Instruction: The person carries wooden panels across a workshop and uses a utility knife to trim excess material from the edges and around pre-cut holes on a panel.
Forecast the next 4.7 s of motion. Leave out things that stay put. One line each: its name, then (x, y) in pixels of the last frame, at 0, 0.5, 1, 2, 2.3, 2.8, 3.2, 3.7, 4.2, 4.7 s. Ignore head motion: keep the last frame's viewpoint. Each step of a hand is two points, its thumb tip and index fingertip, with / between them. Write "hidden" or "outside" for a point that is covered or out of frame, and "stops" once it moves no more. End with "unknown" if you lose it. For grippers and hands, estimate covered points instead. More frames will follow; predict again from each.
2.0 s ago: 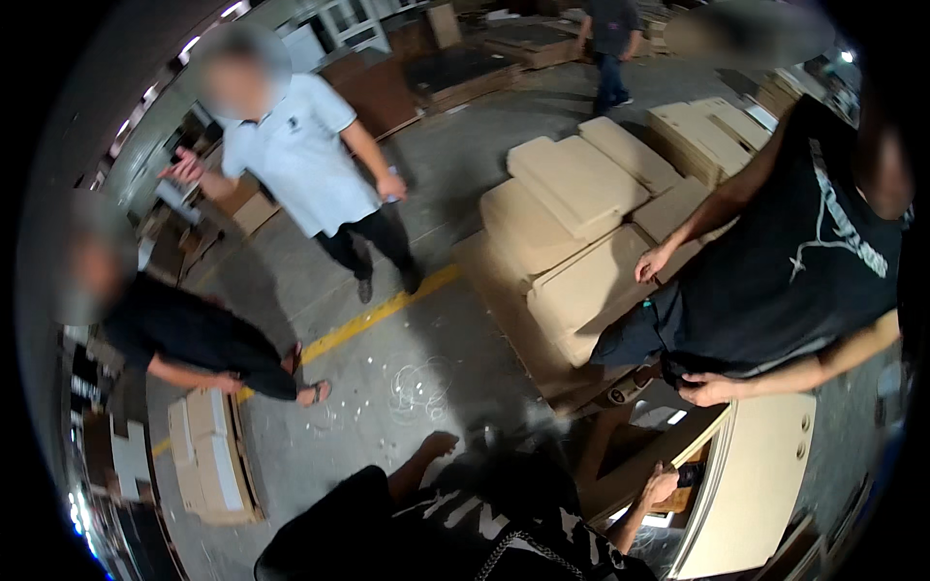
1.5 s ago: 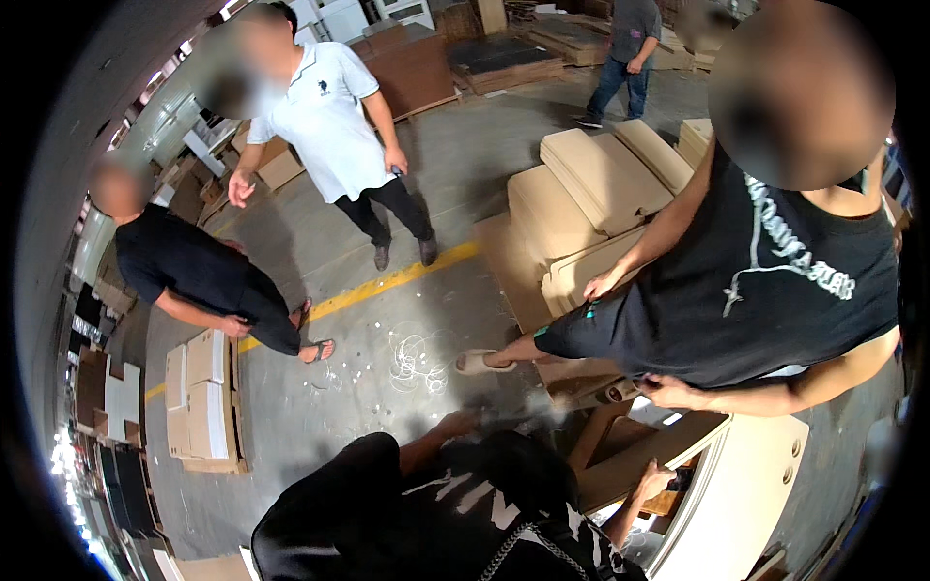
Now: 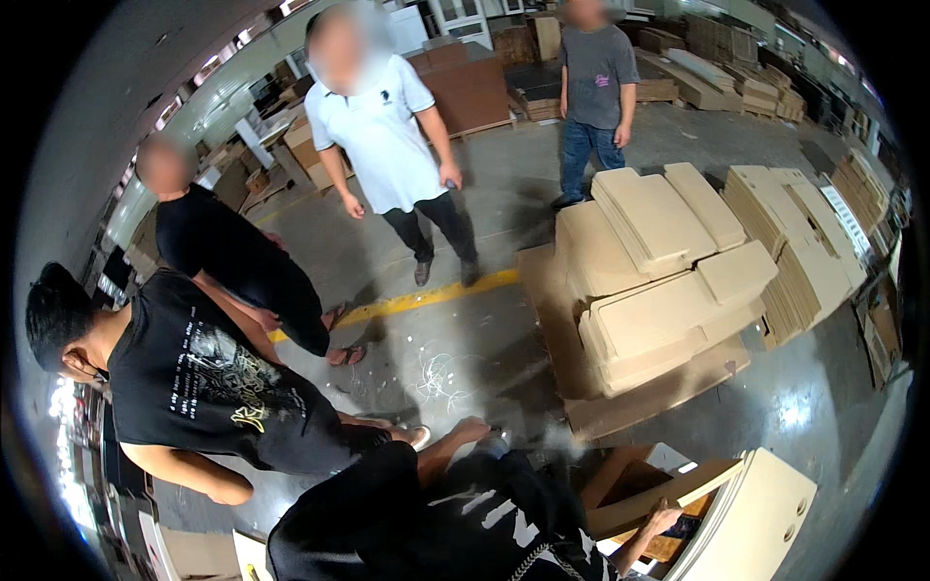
bundle of narrow wooden boards: (661, 497) (659, 453) (576, 332) (563, 337) (579, 330) (578, 327) (572, 312) (574, 312) (594, 251) (596, 235)
left hand: (485, 432)/(479, 432) (463, 424)/(456, 426) (552, 343)/(571, 315) (541, 331)/(552, 305) (543, 313)/(549, 288) (541, 316)/(540, 291) (539, 295)/(533, 267) (525, 287)/(516, 277) (410, 415)/(413, 419) (448, 481)/(452, 487)
right hand: (660, 498)/(674, 504) (653, 453)/(650, 459) (592, 351)/(597, 341) (576, 348)/(582, 339) (592, 348)/(596, 336) (593, 340)/(594, 330) (593, 340)/(594, 328) (585, 332)/(588, 325) (594, 256)/(596, 237) (595, 250)/(599, 234)

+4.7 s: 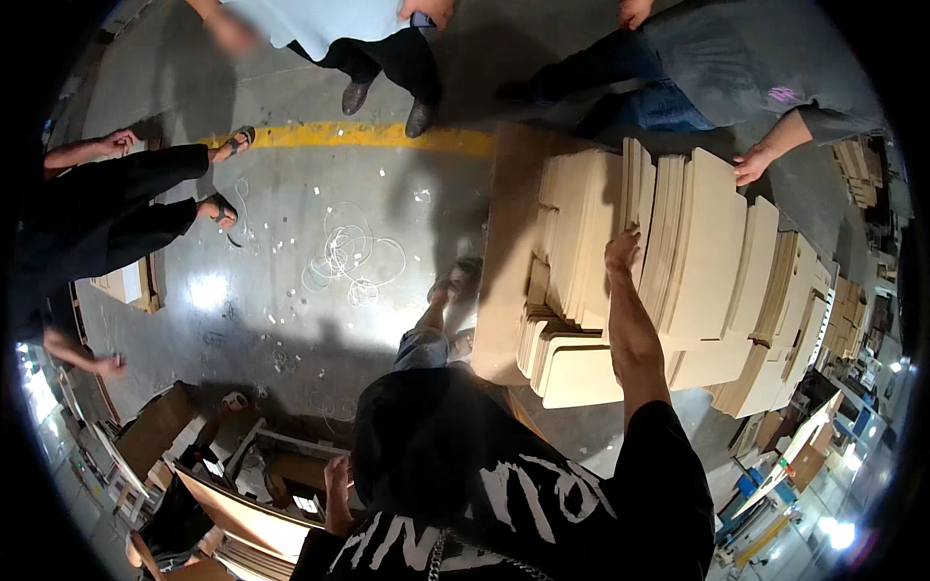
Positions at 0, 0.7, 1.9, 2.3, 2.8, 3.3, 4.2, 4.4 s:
bundle of narrow wooden boards: (634, 221) (540, 302) hidden hidden hidden hidden hidden hidden
black and yellow utility knife: hidden hidden (331, 540) (327, 540) (304, 528) (294, 530) (309, 494) (306, 505)
left hand: (343, 457)/(346, 457) (373, 470)/(377, 467) (340, 507)/(349, 498) (377, 520)/(385, 513) (362, 549)/(362, 541) outside/(312, 580) stops
right hand: (617, 238)/(638, 224) (551, 296)/(565, 275) (281, 401)/(277, 393) (328, 529)/(318, 525) (313, 521)/(308, 518) (302, 516)/(288, 517) (320, 486)/(312, 479) (317, 499)/(310, 489)

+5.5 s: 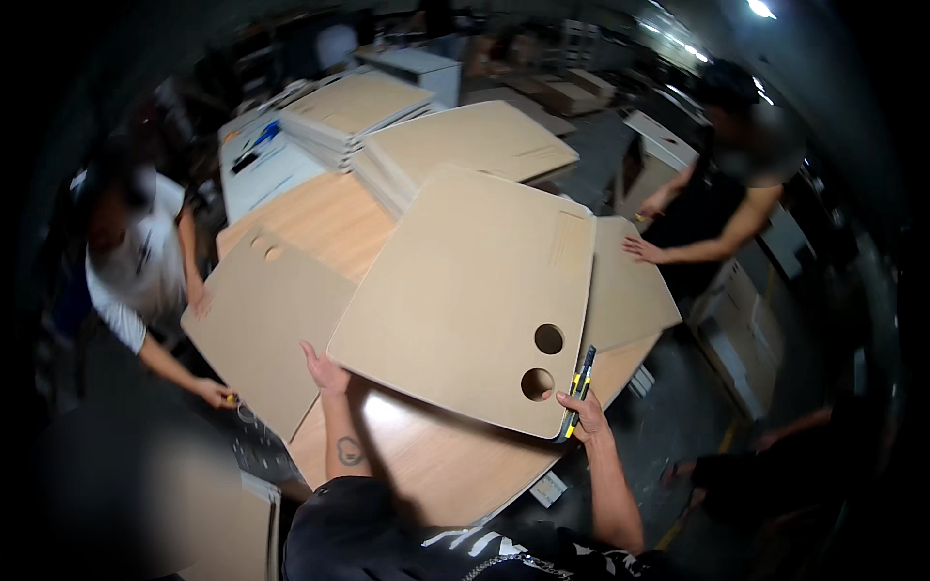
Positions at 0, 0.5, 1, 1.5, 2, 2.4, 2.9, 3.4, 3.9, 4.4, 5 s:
black and yellow utility knife: (578, 395) (584, 498) (548, 542) (520, 564) (499, 548) (587, 553) (610, 517) (607, 512) (602, 513) (604, 514) (592, 542)
large beige panel with two round holes: (472, 298) (595, 406) (573, 521) (492, 519) (503, 486) (522, 475) (560, 462) (551, 461) (541, 460) (539, 461) (589, 463)
left hand: (302, 343)/(337, 327) (378, 326)/(374, 342) (373, 414)/(349, 427) (393, 403)/(370, 410) (454, 407)/(449, 388) (517, 401)/(503, 377) (515, 395)/(490, 373) unknown
right hand: (557, 396)/(554, 381) (561, 484)/(559, 472) (543, 527)/(539, 530) (514, 553)/(508, 549) (487, 537)/(486, 536) (575, 540)/(573, 538) (611, 530)/(604, 510) (606, 514)/(601, 513) (606, 516)/(599, 512) (605, 519)/(609, 520) (589, 547)/(592, 545)

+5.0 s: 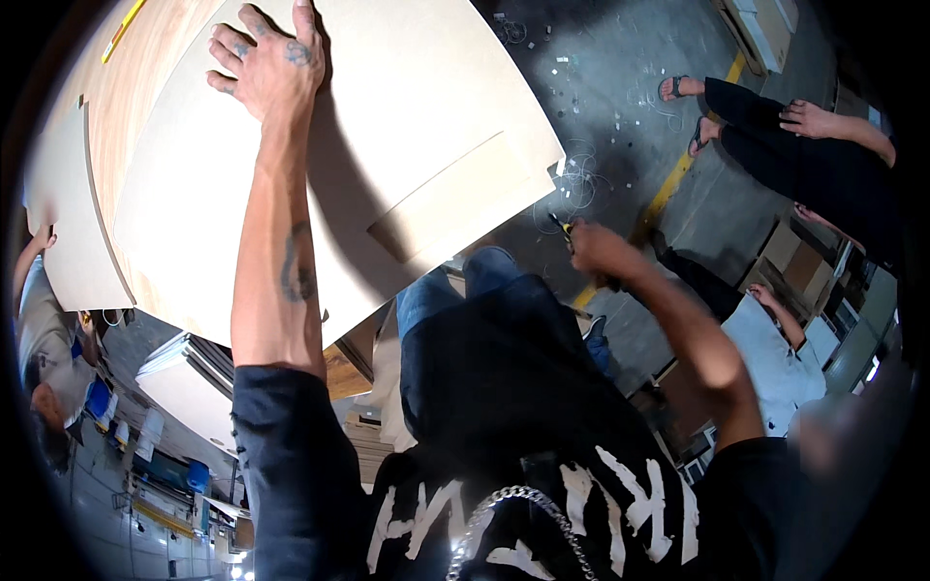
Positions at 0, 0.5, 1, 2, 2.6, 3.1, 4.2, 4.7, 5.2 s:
black and yellow utility knife: (575, 241) (558, 210) (546, 219) (582, 165) (805, 268) (694, 4) (584, 195) (531, 194) (598, 182)
large beige panel with two round holes: (339, 138) (358, 133) (273, 184) (286, 161) (217, 355) (187, 338) (330, 149) (274, 137) (274, 138)
right hand: (573, 245)/(578, 239) (532, 203)/(542, 179) (536, 189)/(539, 171) (570, 134)/(567, 143) (832, 245)/(841, 154) outside (584, 156)/(574, 160) (530, 150)/(526, 166) (578, 180)/(579, 137)

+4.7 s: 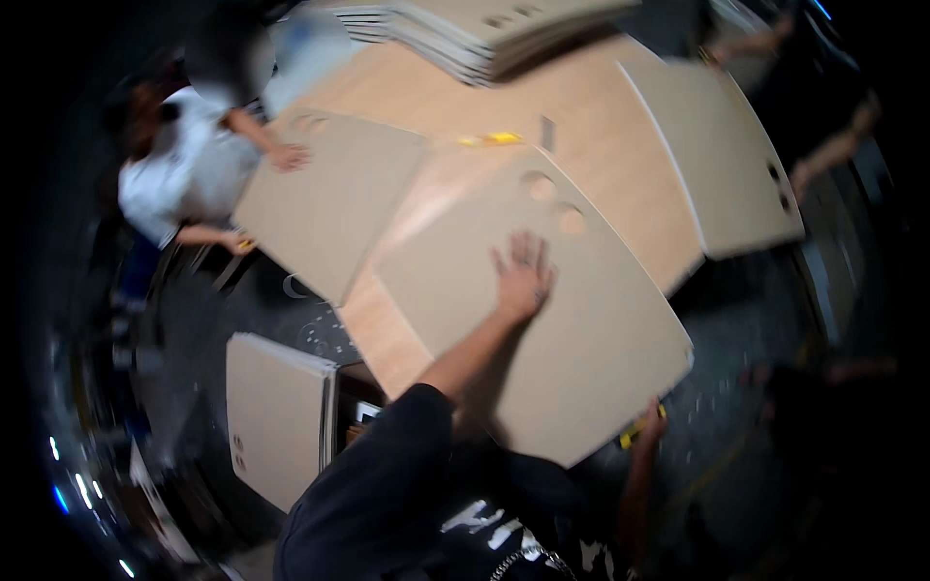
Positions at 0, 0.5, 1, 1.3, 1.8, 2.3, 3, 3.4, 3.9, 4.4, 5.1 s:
black and yellow utility knife: (642, 424) (691, 417) (723, 383) (718, 379) (712, 382) (708, 381) (726, 396) (723, 399) (719, 404) (716, 413) (684, 397)
large beige panel with two round holes: (535, 305) (552, 309) (555, 315) (557, 315) (559, 315) (497, 319) (562, 332) (563, 331) (562, 326) (560, 327) (586, 324)
left hand: (553, 271)/(541, 242) (574, 244)/(541, 218) (580, 240)/(547, 212) unknown
right hand: (655, 397)/(647, 406) (682, 413)/(689, 392) (718, 378)/(720, 384) (712, 375)/(718, 383) (708, 376)/(709, 386) (706, 385)/(712, 393) (719, 394)/(721, 402) (710, 396)/(722, 404) (708, 404)/(716, 401) (709, 412)/(712, 415) (671, 393)/(672, 380)

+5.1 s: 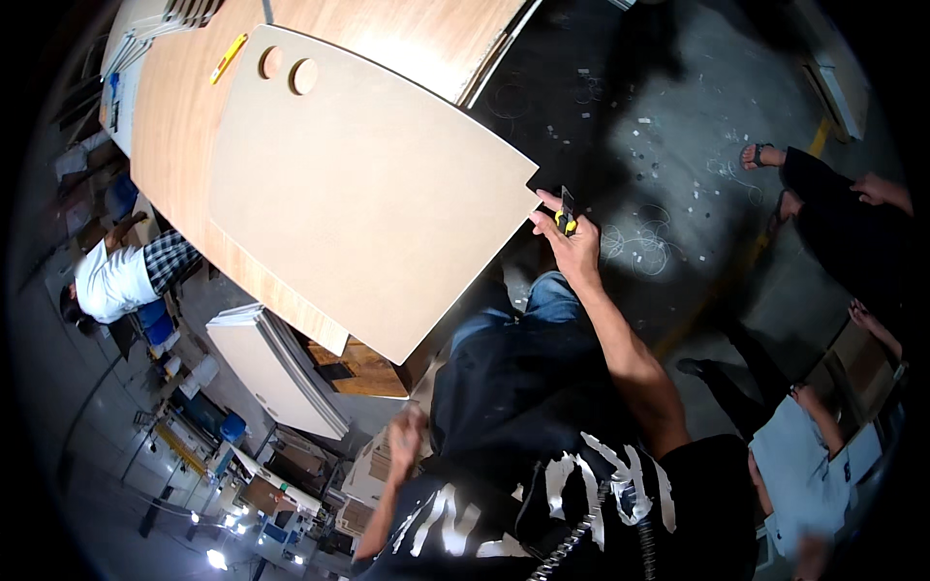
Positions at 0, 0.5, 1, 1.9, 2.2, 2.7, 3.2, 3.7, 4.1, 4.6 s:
black and yellow utility knife: (565, 216) (552, 257) (512, 343) (467, 352) (471, 353) (478, 353) (478, 351) (480, 346) (477, 332) (473, 318)
large beige panel with two round holes: (363, 186) (350, 206) (356, 212) (357, 261) (369, 281) (381, 285) (383, 294) (382, 259) stops
left hand: (410, 410)/(413, 417) (391, 386)/(381, 386) (312, 276)/(281, 277) (447, 277)/(442, 233) (447, 336)/(441, 269) (448, 325)/(432, 260) (449, 331)/(430, 266) (377, 208)/(341, 175) (375, 202)/(334, 166) (384, 219)/(346, 169)
right hand: (536, 218)/(541, 197) (527, 255)/(534, 240) (498, 329)/(506, 318) (467, 368)/(478, 351) (470, 371)/(480, 355) (479, 370)/(487, 354) (482, 370)/(486, 352) (485, 366)/(486, 345) (485, 353)/(485, 331) (480, 339)/(480, 317)

